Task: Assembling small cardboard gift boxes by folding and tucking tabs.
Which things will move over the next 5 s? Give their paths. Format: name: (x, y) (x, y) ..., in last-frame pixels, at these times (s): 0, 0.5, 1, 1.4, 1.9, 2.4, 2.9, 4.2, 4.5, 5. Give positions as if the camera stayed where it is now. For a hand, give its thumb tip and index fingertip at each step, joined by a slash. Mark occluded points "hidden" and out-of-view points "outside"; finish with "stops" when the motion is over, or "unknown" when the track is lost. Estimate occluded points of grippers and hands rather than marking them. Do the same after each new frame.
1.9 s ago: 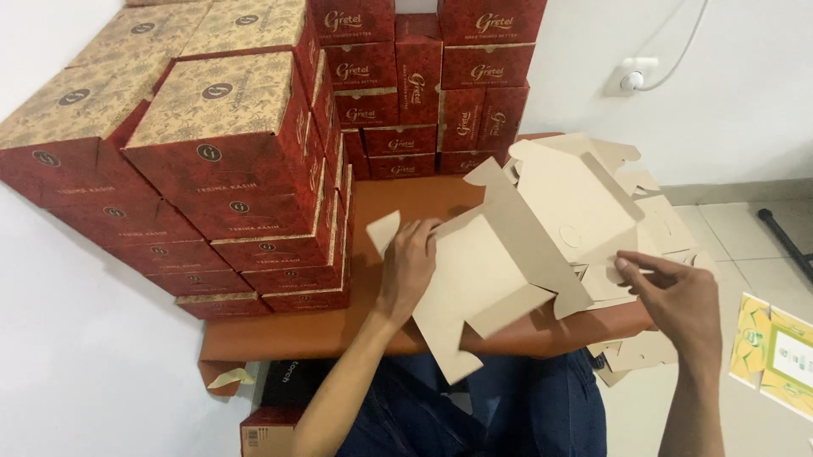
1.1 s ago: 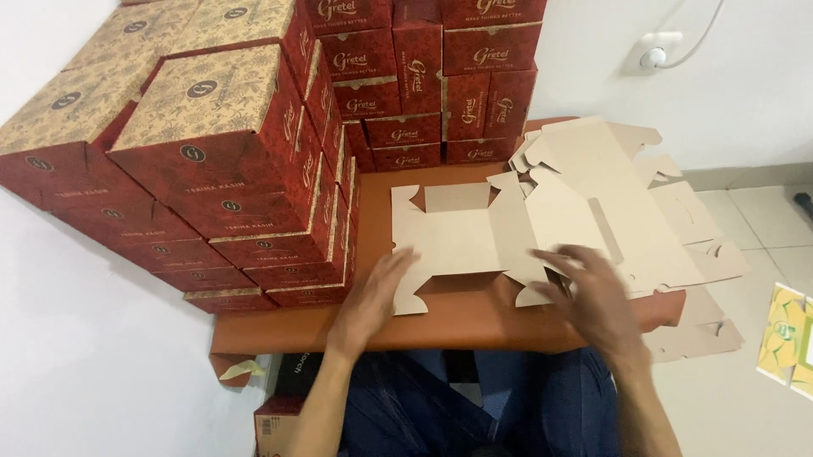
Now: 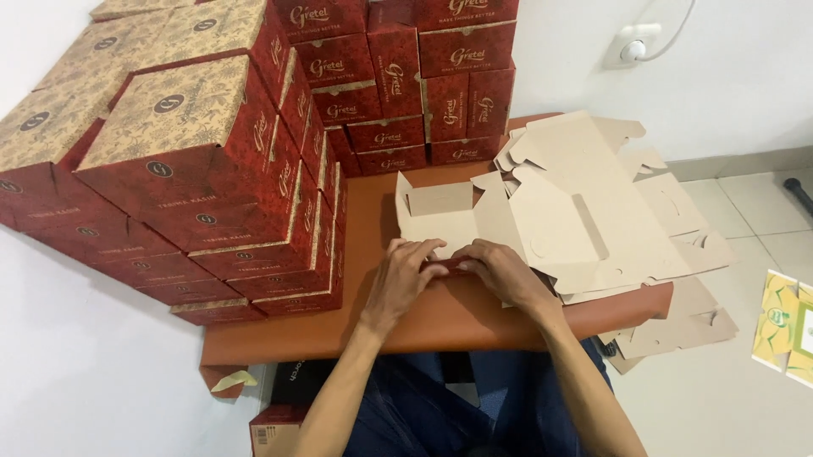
small red and gold cardboard gift box: (451, 231) (451, 237) (449, 230) (448, 231) (444, 228) (440, 228) (436, 238) (467, 263) (466, 248) (460, 241)
left hand: (442, 272)/(445, 249) (440, 271)/(445, 255) (441, 270)/(446, 241) (441, 269)/(445, 239) (438, 271)/(444, 241) (437, 275)/(448, 251) (450, 295)/(449, 260) (465, 311)/(465, 292) (457, 270)/(457, 270) (456, 277)/(469, 229)
right hand: (462, 264)/(456, 263) (549, 305)/(526, 260) (488, 254)/(491, 246) (495, 260)/(489, 250) (466, 257)/(466, 256) (463, 263)/(462, 246) (463, 272)/(462, 269) (505, 213)/(483, 213) (514, 297)/(517, 290) (494, 263)/(498, 255)

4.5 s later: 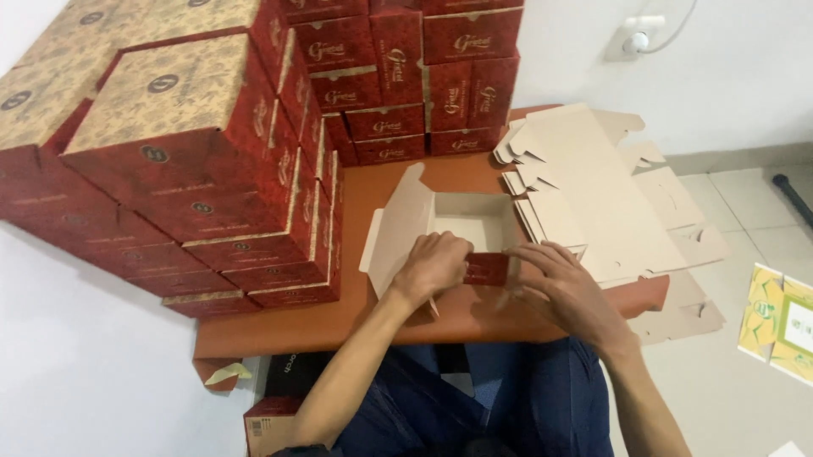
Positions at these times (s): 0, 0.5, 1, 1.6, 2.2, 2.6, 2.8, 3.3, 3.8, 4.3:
small red and gold cardboard gift box: (467, 241) (461, 234) (459, 236) (457, 234) (455, 229) (460, 231) (462, 249) (452, 244) (450, 239) (451, 249)
left hand: (458, 263)/(458, 262) (457, 270)/(471, 222) (407, 276)/(451, 264) (436, 262)/(438, 254) (450, 267)/(451, 263) (456, 271)/(452, 264) (443, 277)/(439, 281) (378, 237)/(375, 190) (386, 182)/(382, 184) (407, 248)/(397, 205)
right hand: (515, 291)/(518, 284) (496, 256)/(500, 248) (489, 265)/(493, 256) (486, 266)/(490, 257) (483, 267)/(487, 256) (479, 266)/(487, 249) (496, 224)/(499, 210) (514, 227)/(522, 200) (513, 165)/(506, 151) (500, 247)/(512, 190)

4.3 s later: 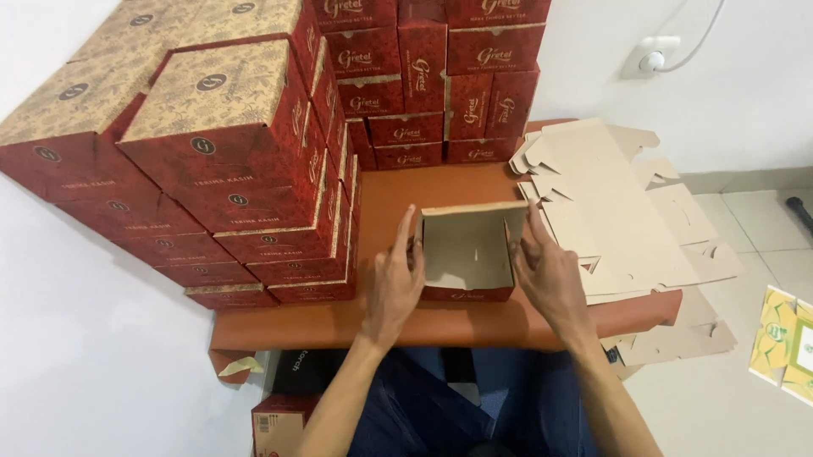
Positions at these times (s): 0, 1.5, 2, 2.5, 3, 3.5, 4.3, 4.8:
small red and gold cardboard gift box: (467, 251) (464, 257) (462, 255) (465, 257) (439, 294) outside outside outside
left hand: (424, 248)/(416, 205) (430, 280)/(441, 251) (430, 284)/(442, 261) (437, 295)/(440, 265) (406, 340)/(403, 306) outside/(264, 432) (281, 353)/(249, 330) (310, 302)/(271, 280)
right hand: (516, 251)/(531, 196) (506, 287)/(493, 261) (498, 284)/(491, 268) (504, 286)/(494, 268) (484, 335)/(474, 311) outside (364, 322)/(374, 277) (331, 284)/(352, 231)

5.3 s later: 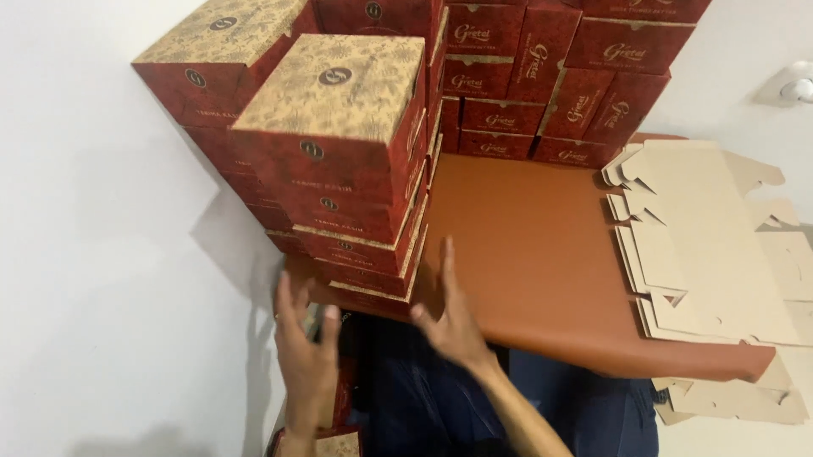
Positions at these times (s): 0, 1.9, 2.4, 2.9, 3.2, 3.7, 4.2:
stack of red and gold gift boxes: (343, 190) outside outside (324, 418) stops
flat die-cut box blank with a round hole: (715, 244) (715, 244) (715, 244) (715, 244) (715, 244) (712, 259) (736, 250)
right hand: (411, 306)/(448, 239) outside outside (404, 416)/(388, 406) (720, 301)/(732, 280) (797, 267)/outside outside

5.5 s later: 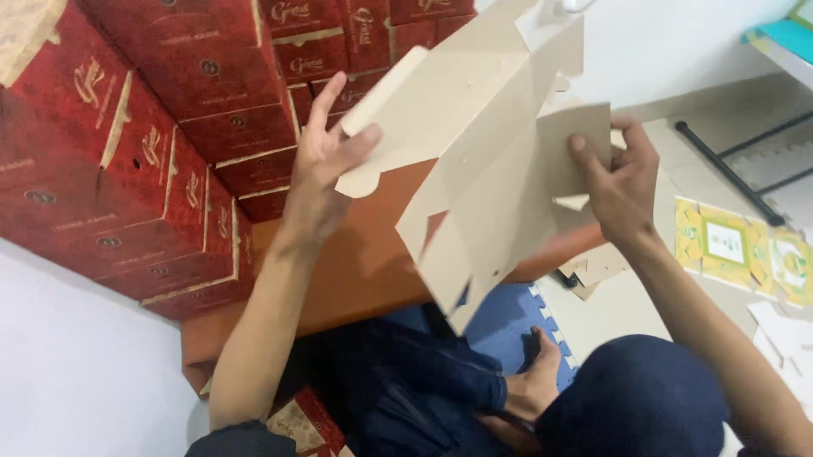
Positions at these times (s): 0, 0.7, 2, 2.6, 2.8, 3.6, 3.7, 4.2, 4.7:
flat die-cut box blank with a round hole: (489, 171) (420, 207) (423, 204) (422, 195) (425, 199) (492, 120) (502, 146) (479, 248) (455, 231)
left hand: (374, 140)/(343, 73) (356, 129)/(364, 100) (369, 153)/(362, 123) (360, 141)/(350, 114) (370, 136)/(366, 118) (372, 172)/(366, 130) (359, 193)/(358, 171) (347, 159)/(410, 201) (408, 195)/(415, 188)
right hand: (575, 145)/(589, 127) (477, 194)/(489, 155) (458, 144)/(455, 129) (462, 131)/(471, 84) (459, 138)/(467, 94) (602, 87)/(628, 53) (607, 84)/(625, 59) (507, 166)/(487, 134) (436, 144)/(441, 93)

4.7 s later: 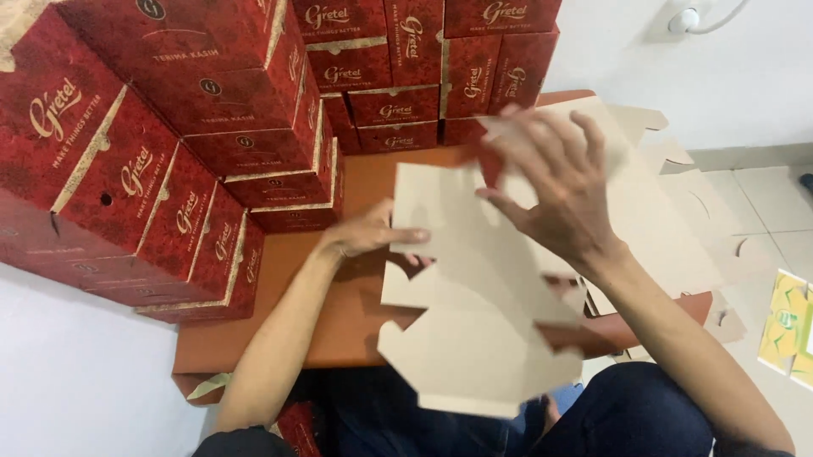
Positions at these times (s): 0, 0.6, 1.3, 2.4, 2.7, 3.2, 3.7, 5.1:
flat die-cut box blank with a round hole: (476, 286) (442, 210) (441, 221) (438, 222) (439, 218) (436, 224) stops
left hand: (428, 238)/(440, 227) (393, 211)/(375, 191) (389, 197)/(364, 154) (394, 185)/(386, 155) (373, 199)/(354, 171) (429, 310)/(422, 273) (435, 314)/(428, 283) (430, 325)/(407, 284)
right hand: (469, 190)/(484, 134) (502, 216)/(510, 176) (499, 254)/(496, 220) (449, 269)/(463, 271) (462, 282)/(455, 270) (462, 293)/(459, 279) (464, 306)/(460, 283) (464, 320)/(475, 308)

